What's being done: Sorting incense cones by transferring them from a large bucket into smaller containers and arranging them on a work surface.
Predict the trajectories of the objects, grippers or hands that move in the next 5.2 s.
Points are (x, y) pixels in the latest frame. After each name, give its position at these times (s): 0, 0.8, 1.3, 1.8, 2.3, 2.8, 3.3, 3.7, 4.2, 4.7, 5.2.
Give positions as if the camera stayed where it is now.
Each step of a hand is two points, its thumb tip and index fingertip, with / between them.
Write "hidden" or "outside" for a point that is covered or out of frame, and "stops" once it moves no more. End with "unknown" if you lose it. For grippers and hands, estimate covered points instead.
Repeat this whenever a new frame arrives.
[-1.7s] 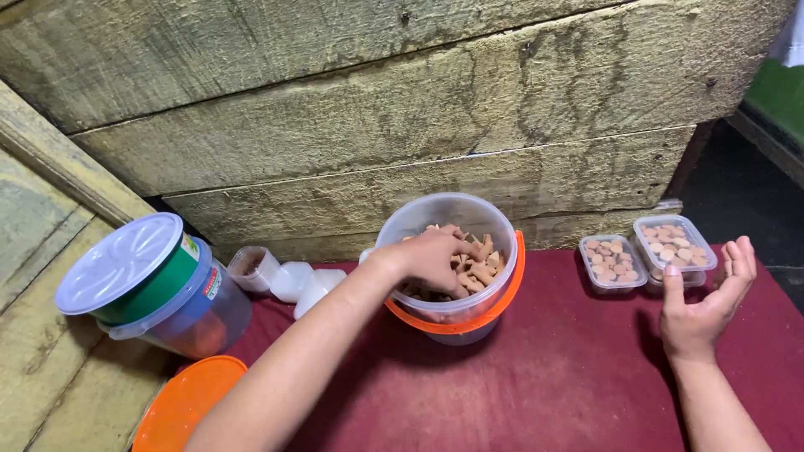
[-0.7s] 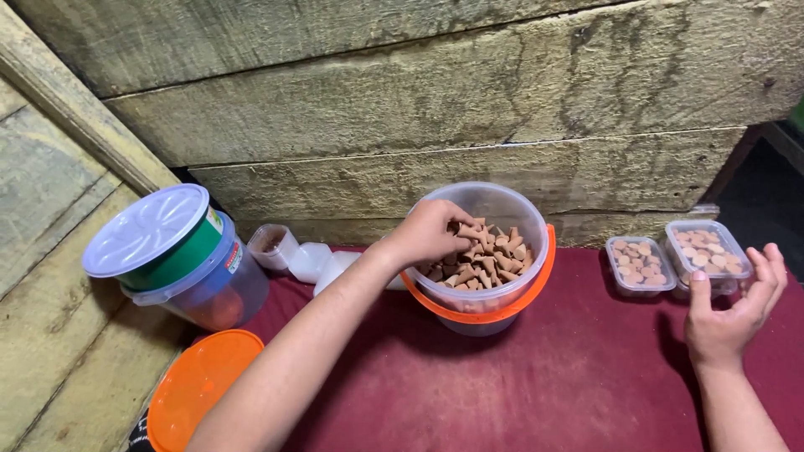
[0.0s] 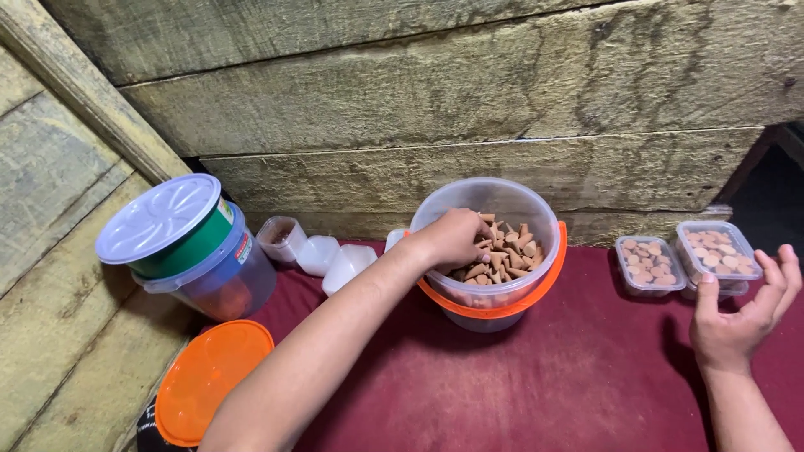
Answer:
handful of brown incense cones: hidden hidden (478, 290) (478, 376) (456, 365) (449, 355) (465, 353) (474, 352) (467, 353) (460, 345) (460, 345)
left hand: (488, 260)/(492, 241) (466, 256)/(480, 257) (468, 287)/(477, 287) (477, 383)/(478, 381) (488, 400)/(487, 352) (477, 387)/(474, 342) (472, 365)/(475, 357) (467, 359)/(473, 354) (464, 355)/(470, 349) (368, 286)/(341, 266) (360, 286)/(336, 267)
right hand: (714, 277)/(759, 256) (710, 275)/(753, 253) (708, 286)/(740, 266) (570, 332)/(568, 323) (563, 337)/(561, 326) (484, 376)/(478, 352) (490, 383)/(491, 370) (502, 386)/(490, 372) (509, 387)/(484, 371) (511, 388)/(489, 374) (505, 385)/(494, 373)

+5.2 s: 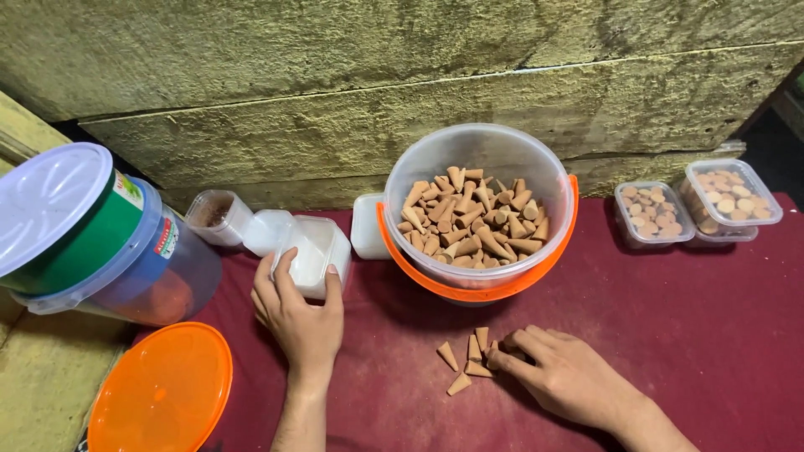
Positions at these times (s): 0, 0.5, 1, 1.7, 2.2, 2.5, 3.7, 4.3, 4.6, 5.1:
small clear rectangular container: (313, 255) (343, 298) (448, 373) (499, 363) (512, 366) (514, 360) (535, 331) (514, 363) stops
brown incense cone: hidden hidden (502, 345) (515, 340) (510, 341) (518, 336) (545, 319) (522, 336) stops
pale tan incense cone: hidden hidden hidden hidden hidden hidden (512, 377) (493, 343) (498, 346) (503, 347)
left hand: (330, 273)/(296, 253) (361, 333)/(318, 293) (440, 432)/(419, 358) (505, 411)/(465, 348) (519, 414)/(479, 354) (517, 411)/(482, 341) (505, 390)/(503, 388) (476, 350)/(481, 354) (490, 351)/(489, 348) (490, 348)/(503, 342)
right hand: (510, 366)/(496, 355) (508, 365)/(500, 354) (530, 344)/(514, 338) (532, 352)/(532, 339) (517, 352)/(515, 337) (534, 342)/(529, 339) (551, 321)/(551, 310) (525, 346)/(529, 338) (520, 348)/(527, 320) (521, 348)/(521, 329)

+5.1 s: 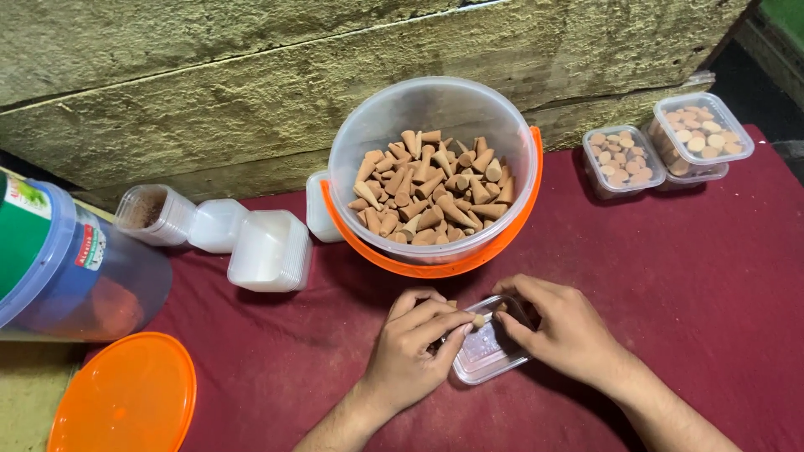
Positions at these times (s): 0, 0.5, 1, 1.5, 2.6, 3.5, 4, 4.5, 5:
small clear rectangular container: (491, 339) (493, 341) (495, 341) (483, 336) (487, 339) (488, 346) (460, 436) (450, 447) (442, 425)
brown incense cone: (500, 310) (501, 314) (501, 313) (502, 313) (505, 316) (489, 374) (478, 414) (472, 425) hidden
pale tan incense cone: (477, 321) (483, 326) (501, 327) (491, 317) (491, 321) (488, 328) (463, 413) (456, 427) hidden
left hand: (464, 324)/(477, 317) (475, 327)/(481, 315) (493, 318)/(501, 310) (444, 320)/(447, 306) (434, 320)/(436, 310) (421, 343)/(429, 327) (420, 345)/(431, 329) (427, 349)/(432, 326) (429, 349)/(432, 330)
right hand: (499, 317)/(497, 298) (497, 322)/(489, 303) (509, 322)/(494, 298) (487, 328)/(483, 287) (489, 324)/(485, 306) (500, 327)/(494, 320) (469, 410)/(463, 411) (465, 438)/(451, 418) (457, 433)/(466, 413)

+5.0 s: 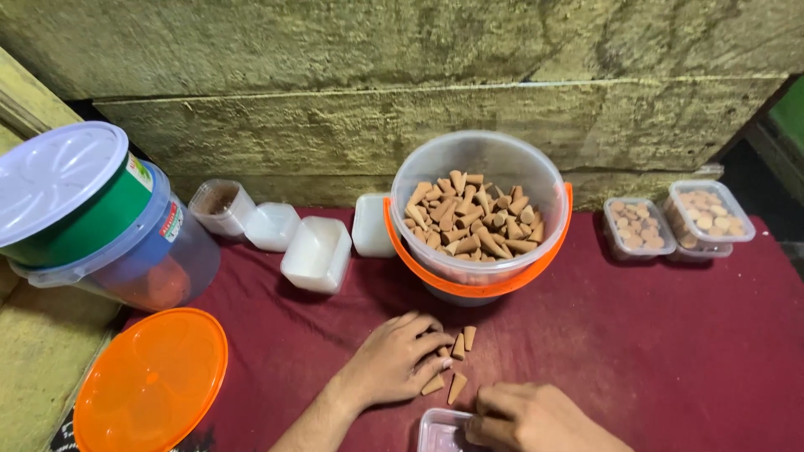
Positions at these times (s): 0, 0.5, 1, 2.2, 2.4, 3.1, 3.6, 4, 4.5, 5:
clear bucket with orange handle: (477, 216) (477, 216) (477, 216) (507, 253) (514, 242) (489, 239) (483, 241) (477, 239) stops
left hand: (448, 361)/(452, 345) (452, 356)/(454, 341) (450, 337)/(447, 322) (471, 325)/(419, 242) (471, 310)/(419, 220) (452, 310)/(402, 222) (457, 307)/(403, 228) (444, 305)/(399, 228) stops

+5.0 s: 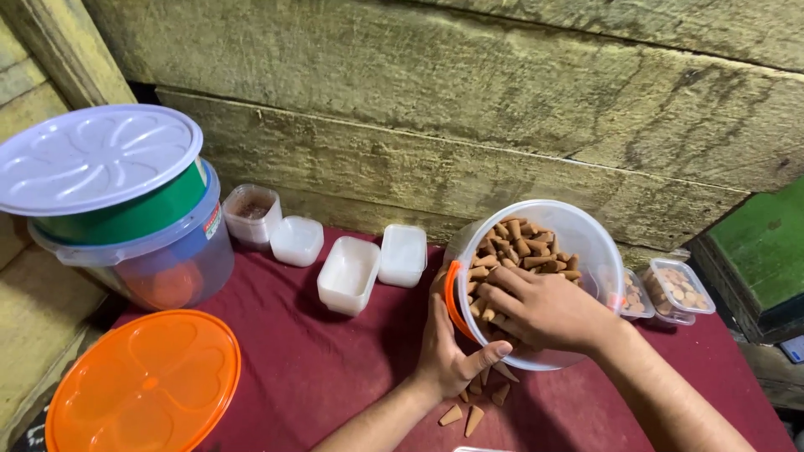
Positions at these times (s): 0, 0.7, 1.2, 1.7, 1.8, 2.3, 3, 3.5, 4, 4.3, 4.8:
handful of brown incense cones: hidden hidden hidden hidden hidden hidden (527, 308) (557, 297) (569, 418) (501, 405) (491, 410)
right hand: (493, 316)/(488, 293) (517, 303)/(546, 288) (540, 316)/(554, 308) (480, 328)/(495, 291) (484, 332)/(494, 288) (492, 323)/(502, 300) (501, 322)/(504, 297) (532, 308)/(540, 291) (550, 427)/(545, 418) (489, 415)/(491, 395) (464, 439)/(454, 383)

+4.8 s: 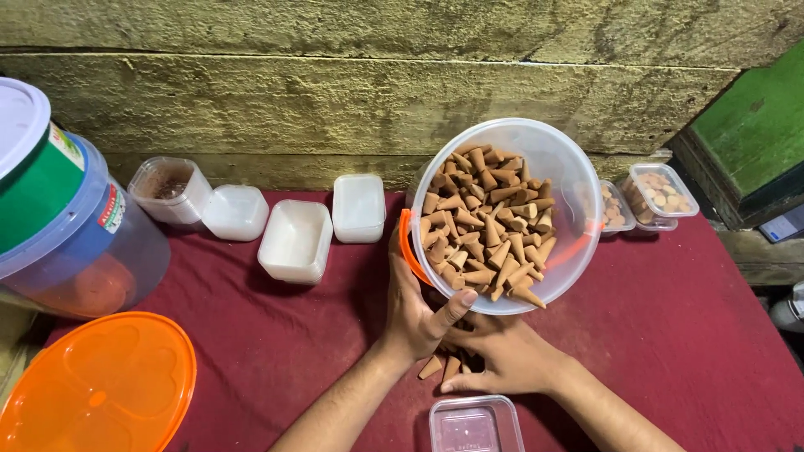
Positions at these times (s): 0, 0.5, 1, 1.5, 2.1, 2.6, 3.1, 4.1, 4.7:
handful of brown incense cones: (470, 358) (480, 358) (494, 346) stops
handful of brown incense cones: hidden hidden hidden hidden hidden hidden (492, 266) (492, 257) (562, 273)
right hand: (443, 393)/(430, 336) (456, 367)/(451, 348) (516, 357)/(504, 328) (499, 320)/(466, 246) (475, 300)/(470, 256) (489, 288)/(473, 248) (498, 289)/(471, 258) (493, 256)/(473, 256) (549, 283)/(534, 260)

